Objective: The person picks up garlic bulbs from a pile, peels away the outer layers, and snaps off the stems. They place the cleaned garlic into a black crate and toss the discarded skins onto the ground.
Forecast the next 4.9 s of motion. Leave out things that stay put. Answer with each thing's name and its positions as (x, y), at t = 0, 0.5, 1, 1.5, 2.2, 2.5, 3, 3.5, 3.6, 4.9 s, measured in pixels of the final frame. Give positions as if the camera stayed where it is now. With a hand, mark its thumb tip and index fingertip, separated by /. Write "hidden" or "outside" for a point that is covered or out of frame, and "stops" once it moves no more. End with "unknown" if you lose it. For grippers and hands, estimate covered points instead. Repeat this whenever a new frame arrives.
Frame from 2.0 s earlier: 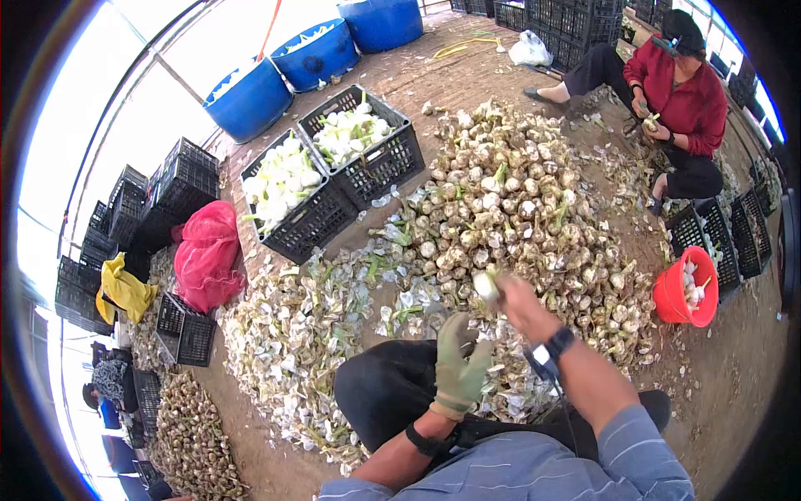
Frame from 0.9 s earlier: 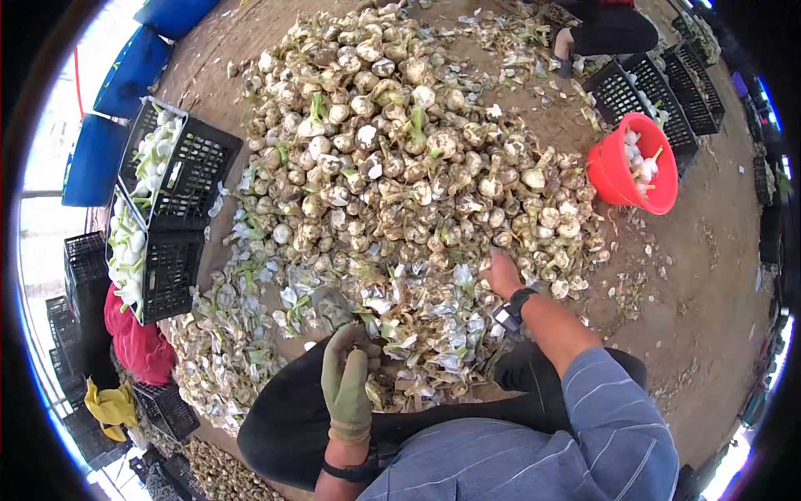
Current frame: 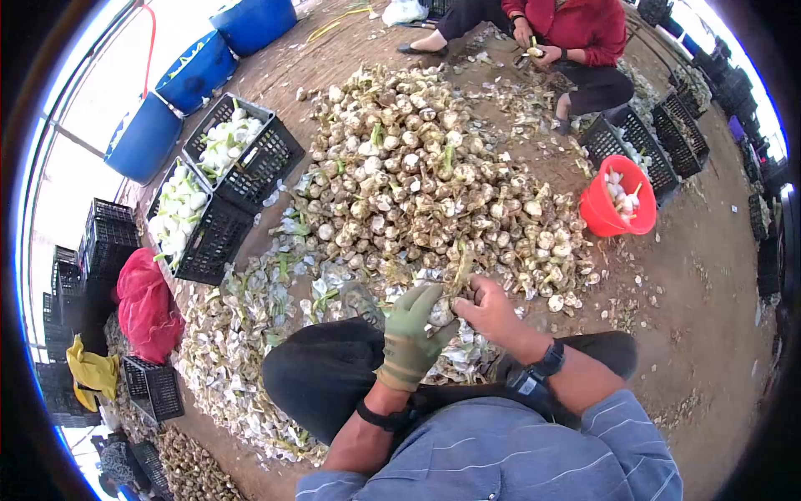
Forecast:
garlic bulb with green stem: (444, 308) (448, 321) (451, 320) (449, 333) (445, 335) (448, 327) hidden hidden hidden hidden
left hand: (455, 323)/(439, 286) (457, 334)/(445, 295) (457, 329)/(455, 303) (447, 337)/(453, 321) (440, 324)/(449, 318) (438, 321)/(444, 336) (540, 311)/(538, 318) (576, 323)/(572, 324) (578, 324)/(574, 324) (570, 329)/(565, 314)
right hand: (452, 302)/(450, 286) (465, 316)/(458, 298) (465, 317)/(465, 299) (485, 332)/(471, 321) (480, 337)/(478, 319) (469, 348)/(468, 341) (484, 344)/(488, 329) (487, 334)/(491, 324) (514, 346)/(516, 354) (487, 323)/(494, 320)

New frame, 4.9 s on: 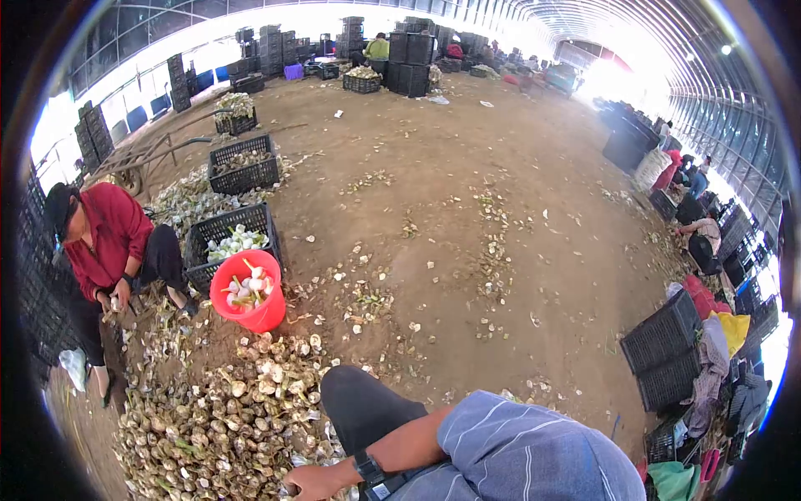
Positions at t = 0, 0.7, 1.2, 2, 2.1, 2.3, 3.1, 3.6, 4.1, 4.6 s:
left hand: (291, 456)/(282, 450) outside/(275, 497) outside outside outside outside outside outside outside outside
right hand: (291, 500)/(294, 491) outside outside outside outside outside outside outside outside outside

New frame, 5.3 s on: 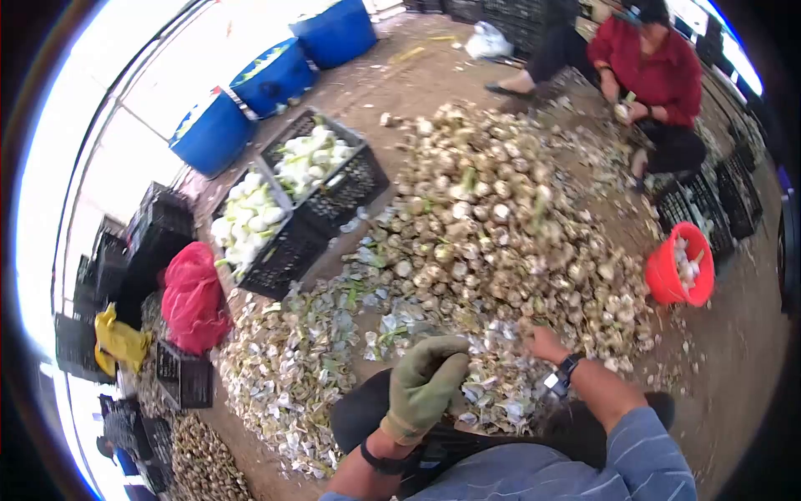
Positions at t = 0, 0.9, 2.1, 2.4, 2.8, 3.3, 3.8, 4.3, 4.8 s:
garlic bulb: hidden (537, 294) (533, 405) (538, 411) (536, 412) (532, 407) (531, 416) (528, 410) (524, 419)
left hand: (456, 359)/(460, 343) (522, 337)/(508, 308) (531, 398)/(543, 381) (530, 415)/(549, 390) (537, 425)/(546, 394) (533, 415)/(541, 387) (534, 425)/(540, 402) (536, 425)/(536, 400) (532, 436)/(531, 410)
right hand: (519, 337)/(525, 339) (549, 287)/(546, 281) (559, 407)/(559, 397) (581, 376)/(581, 358) (551, 417)/(555, 403) (558, 408)/(568, 396) (549, 413)/(553, 406) (558, 412)/(556, 400) (544, 421)/(546, 416)

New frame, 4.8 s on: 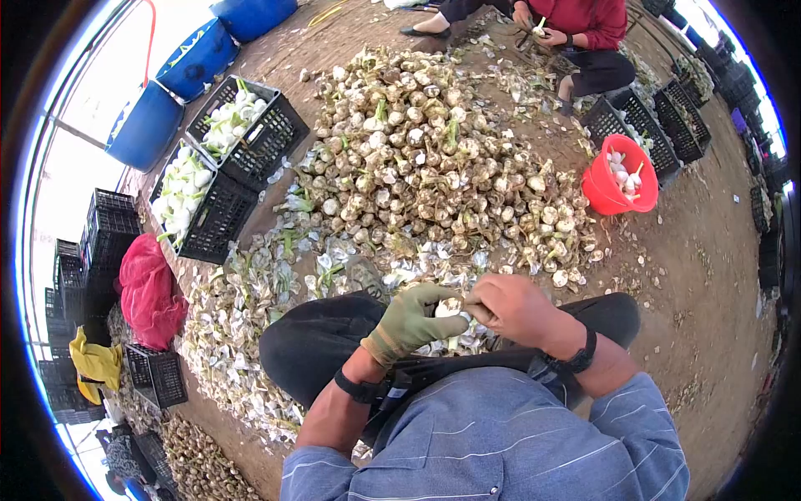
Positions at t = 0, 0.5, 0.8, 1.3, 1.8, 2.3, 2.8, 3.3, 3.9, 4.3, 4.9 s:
garlic bulb: (451, 311) (446, 306) (445, 308) (436, 297) (439, 307) (421, 294) (414, 302) (425, 309) (399, 274) (415, 250) (354, 270)
left hand: (464, 329)/(459, 304) (460, 319)/(458, 295) (457, 319)/(455, 294) (443, 315)/(448, 282) (441, 322)/(452, 289) (415, 285)/(433, 275) (406, 275)/(426, 283) (422, 299)/(422, 292) (386, 268)/(407, 261) (373, 266)/(390, 260) (361, 279)/(345, 250)
right hand: (472, 309)/(472, 302) (473, 314)/(470, 302) (469, 306)/(474, 298) (481, 278)/(471, 265) (459, 298)/(467, 288) (438, 317)/(447, 276) (426, 309)/(427, 289) (431, 287)/(435, 280) (413, 286)/(405, 261) (429, 232)/(423, 231) (369, 262)/(366, 257)

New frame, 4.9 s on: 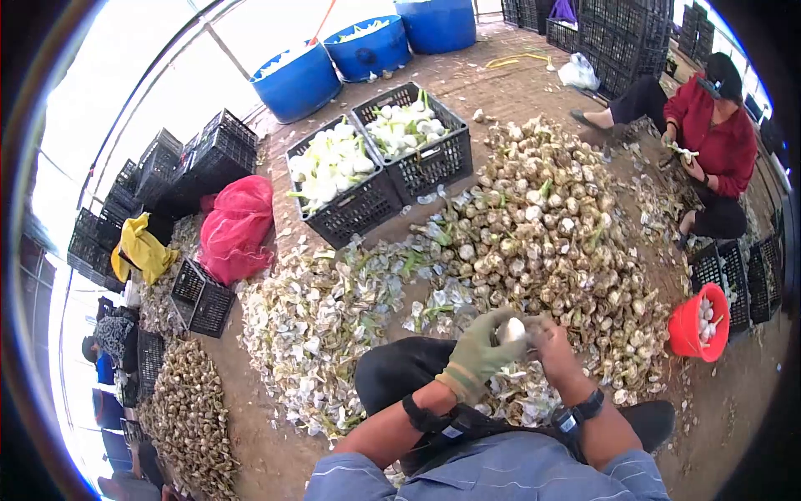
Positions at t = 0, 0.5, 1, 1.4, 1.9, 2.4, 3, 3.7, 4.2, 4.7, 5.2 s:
garlic bulb: (512, 332) (480, 214) hidden hidden hidden hidden hidden hidden hidden hidden hidden
garlic bulb: hidden hidden hidden hidden (601, 337) (599, 375) (584, 381) (584, 383) (580, 380) (576, 381) (573, 387)
left hand: (522, 343)/(510, 312) (511, 301)/(494, 264) (512, 292)/(511, 273) (564, 297)/(557, 280) (606, 351)/(596, 321) (600, 390)/(615, 360) (586, 395)/(595, 365) (588, 396)/(597, 366) (588, 390)/(588, 365) (579, 398)/(585, 361) (572, 396)/(588, 366)
right hand: (527, 331)/(521, 324) (498, 227)/(486, 228) (566, 368)/(570, 372) (591, 338)/(599, 330) (614, 330)/(607, 334) (600, 373)/(596, 361) (591, 382)/(590, 368) (592, 381)/(592, 372) (605, 377)/(603, 372) (588, 387)/(587, 377) (581, 389)/(584, 381)

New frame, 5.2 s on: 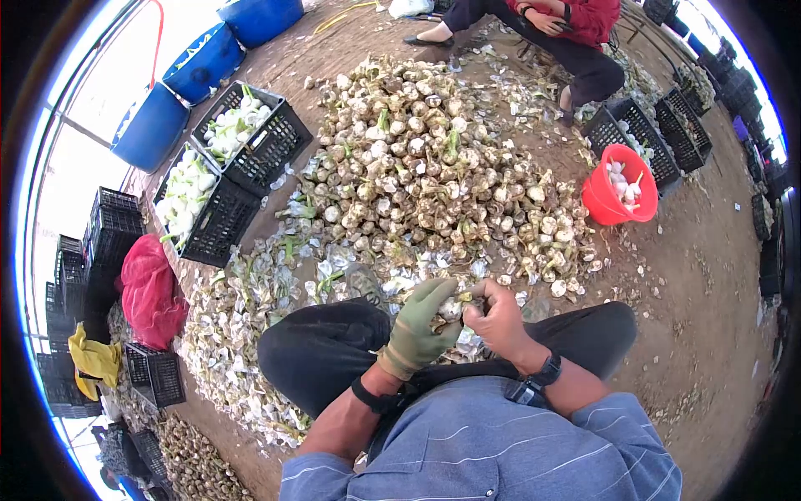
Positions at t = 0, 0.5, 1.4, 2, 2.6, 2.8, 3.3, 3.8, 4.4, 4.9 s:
garlic bulb: (451, 308) (449, 307) (431, 303) (435, 302) (436, 302) (440, 303) (443, 310) (447, 313) (439, 315) (439, 314)
left hand: (454, 319)/(453, 280) (454, 320)/(451, 280) (433, 308)/(436, 281) (436, 305)/(445, 285) (433, 302)/(446, 287) (440, 306)/(448, 290) (437, 318)/(449, 290) (438, 315)/(446, 291) (436, 313)/(447, 298) (443, 327)/(439, 293)
right hand: (465, 307)/(466, 296) (468, 305)/(466, 299) (455, 308)/(459, 300) (454, 312)/(453, 299) (452, 309)/(454, 301) (453, 309)/(451, 302) (483, 271)/(476, 278) (460, 311)/(460, 294) (477, 283)/(476, 276) (455, 316)/(454, 296)

